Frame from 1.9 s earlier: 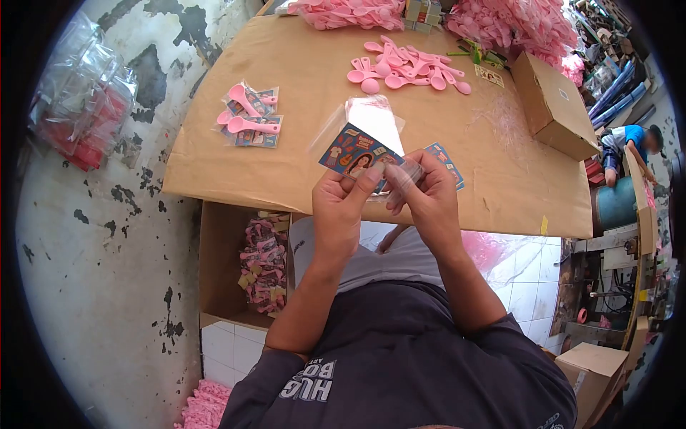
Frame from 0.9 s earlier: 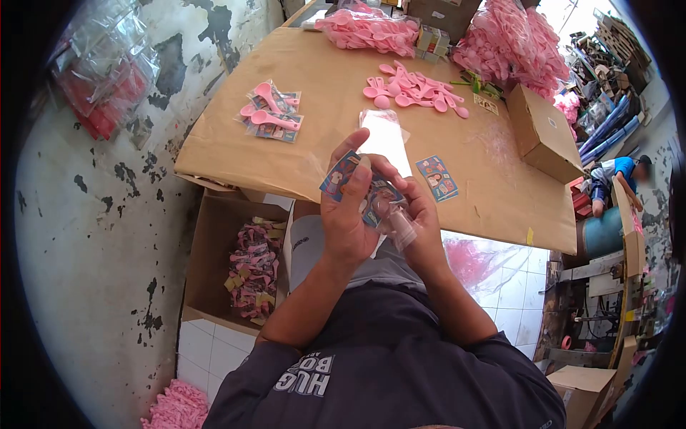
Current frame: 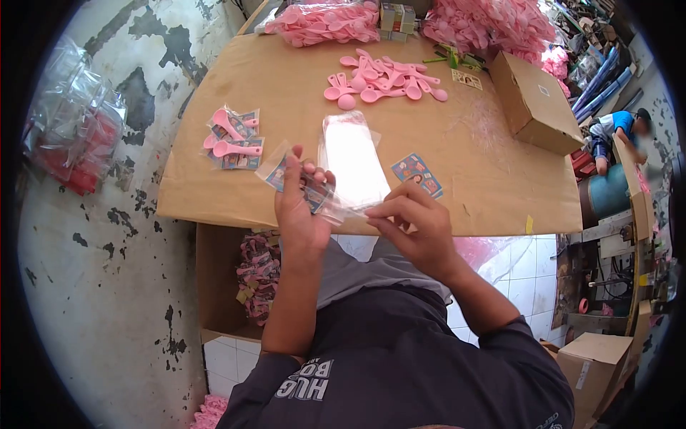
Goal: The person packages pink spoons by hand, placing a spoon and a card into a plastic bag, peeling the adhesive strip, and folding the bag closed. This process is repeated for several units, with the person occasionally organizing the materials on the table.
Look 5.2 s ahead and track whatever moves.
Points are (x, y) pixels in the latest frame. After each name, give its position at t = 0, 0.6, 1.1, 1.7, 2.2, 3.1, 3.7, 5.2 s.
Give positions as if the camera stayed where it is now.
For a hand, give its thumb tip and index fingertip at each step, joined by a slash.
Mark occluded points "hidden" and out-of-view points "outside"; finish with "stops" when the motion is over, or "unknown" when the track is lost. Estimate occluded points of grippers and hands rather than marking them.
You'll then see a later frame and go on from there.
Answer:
blue picture card with yellow back: (299, 181) (275, 181) (276, 179) (305, 157) (321, 161) (378, 156) (352, 185) (359, 183)
clear plastic bag: (309, 188) (286, 187) (287, 186) (315, 161) (325, 164) (375, 156) (352, 180) (359, 177)
pink plastic spoon: (379, 94) (381, 98) (385, 110) (325, 160) (317, 151) (361, 148) (352, 154) (358, 155)
left hand: (288, 155)/(300, 144) (262, 144)/(276, 137) (258, 141)/(270, 136) (281, 116)/(303, 108) (307, 127)/(326, 115) (315, 123)/(342, 119) (348, 142)/(344, 119) (341, 145)/(349, 137)
right hand: (375, 218)/(374, 211) (399, 97)/(396, 87) (400, 111)/(405, 105) (360, 167)/(357, 157) (352, 166)/(366, 142) (365, 144)/(355, 123) (371, 128)/(376, 101) (370, 142)/(366, 143)

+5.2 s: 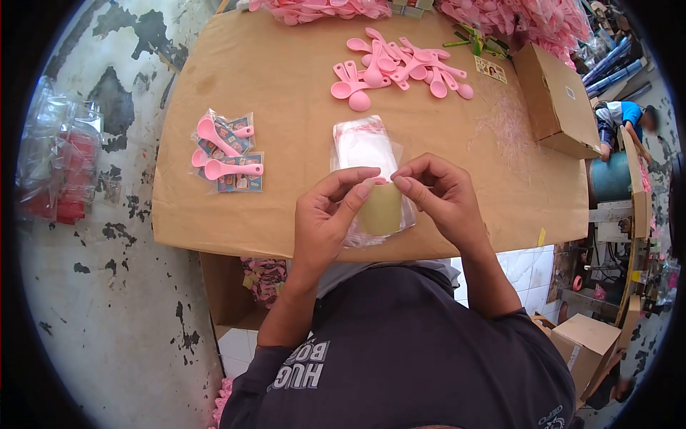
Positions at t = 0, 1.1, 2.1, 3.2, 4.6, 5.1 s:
blue picture card with yellow back: (381, 209) (384, 218) (260, 158) stops
clear plastic bag: (381, 204) (384, 216) (257, 157) stops
pink plastic spoon: (381, 181) (372, 184) (252, 155) stops
blue picture card with yellow back: hidden hidden (441, 189) (368, 214) (403, 188) (402, 183)
clear plastic bag: hidden hidden (368, 181) (306, 207) (336, 187) (341, 194)
left hand: (367, 184)/(373, 168) (365, 197)/(359, 179) (344, 195)/(328, 177) (283, 182)/(295, 179) (326, 180)/(328, 164) (342, 182)/(349, 160)
right hand: (401, 181)/(395, 176) (397, 186)/(403, 175) (438, 205)/(458, 186) (381, 210)/(376, 201) (414, 198)/(420, 184) (414, 196)/(408, 188)

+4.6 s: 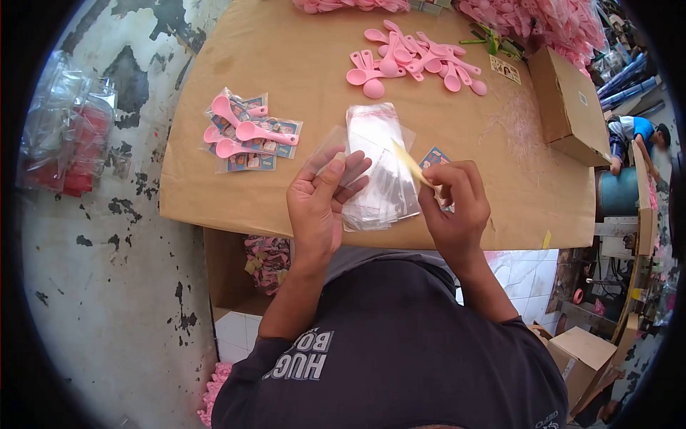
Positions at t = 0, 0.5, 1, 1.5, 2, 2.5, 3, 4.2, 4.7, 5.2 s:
blue picture card with yellow back: (412, 165) (412, 161) (396, 181) (402, 176) (400, 166) (400, 155) (384, 173) (366, 183) (335, 169) (291, 187)
clear plastic bag: (345, 166) (350, 174) (350, 171) (354, 164) (359, 160) (383, 171) (382, 174) (373, 190) (339, 173) (300, 196)
left hand: (336, 159)/(339, 145) (352, 162)/(360, 142) (347, 161)/(356, 142) (364, 163)/(372, 143) (372, 168)/(386, 152) (381, 180)/(388, 147) (380, 164)/(391, 144) (370, 160)/(384, 133) (337, 143)/(351, 133) (279, 167)/(299, 154)
right hand: (422, 183)/(429, 168) (422, 182)/(417, 172) (408, 202)/(401, 192) (412, 196)/(407, 188) (414, 185)/(409, 176) (411, 174)/(417, 168) (410, 188)/(413, 188) (379, 193)/(389, 191) (386, 211)/(389, 202) (424, 49)/(428, 35)

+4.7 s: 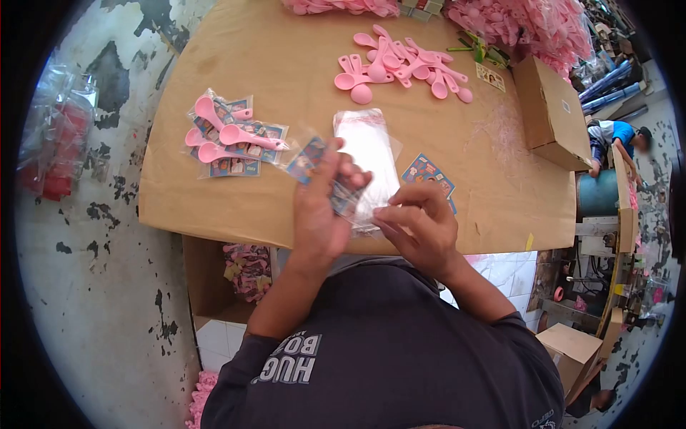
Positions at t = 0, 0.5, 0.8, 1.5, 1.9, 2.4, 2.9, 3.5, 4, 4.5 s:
blue picture card with yellow back: (326, 176) (278, 194) (280, 192) (281, 191) (283, 188) (277, 199) (301, 174) (356, 183) (352, 186) (406, 197)
clear plastic bag: (330, 180) (288, 204) (289, 201) (288, 198) (291, 194) (286, 206) (315, 181) (363, 192) (357, 204) (404, 197)
pink plastic spoon: hidden hidden hidden (362, 31) (364, 40) (388, 70) (374, 211) (346, 174) (342, 177) (410, 169)
pile of pink plastic spoons: (399, 64) (389, 62) (362, 68) (360, 84) stops
left hand: (329, 150)/(342, 139) (266, 173)/(287, 160) (266, 172)/(287, 161) (273, 174)/(291, 161) (275, 174)/(291, 159) (266, 180)/(280, 161) (282, 156)/(298, 133) (343, 160)/(368, 144) (343, 152)/(374, 140) (368, 180)/(385, 144)
right hand: (376, 219)/(382, 210) (414, 55)/(418, 41) (369, 57)/(374, 42) (352, 42)/(367, 41) (371, 54)/(378, 50) (408, 88)/(417, 85) (403, 227)/(399, 217) (385, 207)/(397, 185) (416, 205)/(408, 190) (419, 191)/(421, 161)

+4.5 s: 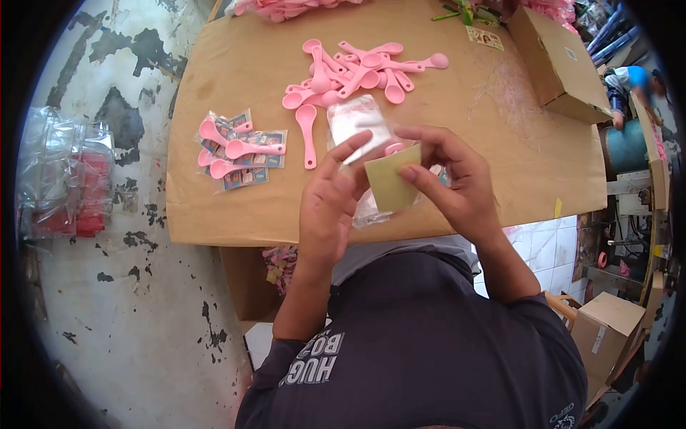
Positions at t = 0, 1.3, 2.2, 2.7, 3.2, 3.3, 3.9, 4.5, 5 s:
blue picture card with yellow back: (393, 179) (398, 206) (395, 192) (395, 198) (386, 192) (343, 172) (243, 173) stops
clear plastic bag: (390, 179) (396, 199) (395, 188) (395, 196) (385, 192) (343, 172) (240, 172) stops
pink plastic spoon: (394, 149) (401, 178) (386, 166) (386, 175) (376, 172) (329, 171) (236, 171) stops
blue picture card with yellow back: (437, 172) (437, 172) (437, 172) (437, 172) (437, 172) (437, 172) (432, 155) (450, 145) (413, 162)
clear plastic bag: hidden hidden hidden hidden hidden hidden (360, 161) (354, 166) (348, 169)
left hand: (348, 169)/(366, 129) (401, 183)/(391, 148) (370, 173)/(373, 156) (361, 190)/(366, 186) (368, 199)/(372, 173) (329, 186)/(325, 162) (302, 183)/(291, 168) (328, 162)/(325, 170) (331, 161)/(330, 163)
right hand: (406, 170)/(401, 139) (492, 107)/(496, 104) (411, 159)/(404, 154) (424, 175)/(415, 181) (393, 174)/(398, 134) (392, 179)/(390, 151) (437, 168)/(448, 138) (459, 140)/(458, 137) (422, 151)/(406, 160)

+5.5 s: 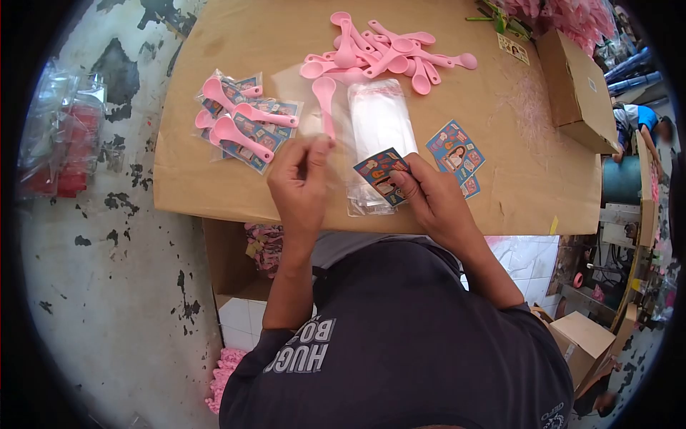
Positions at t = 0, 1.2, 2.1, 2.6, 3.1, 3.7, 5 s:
blue picture card with yellow back: (387, 176) (437, 159) (426, 149) (419, 166) (409, 160) (397, 153) (379, 172)
clear plastic bag: (311, 107) (351, 149) (363, 163) (365, 159) (371, 149) (379, 149) (390, 184)
left hand: (323, 139)/(329, 143) (350, 137)/(353, 124) (372, 160)/(382, 131) (386, 162)/(394, 133) (393, 164)/(403, 146) (388, 165)/(400, 153) (369, 157)/(362, 103)
right hand: (392, 174)/(400, 175) (440, 165)/(450, 149) (440, 162)/(434, 147) (435, 178)/(428, 166) (431, 171)/(426, 156) (434, 169)/(427, 163) (403, 187)/(402, 177)

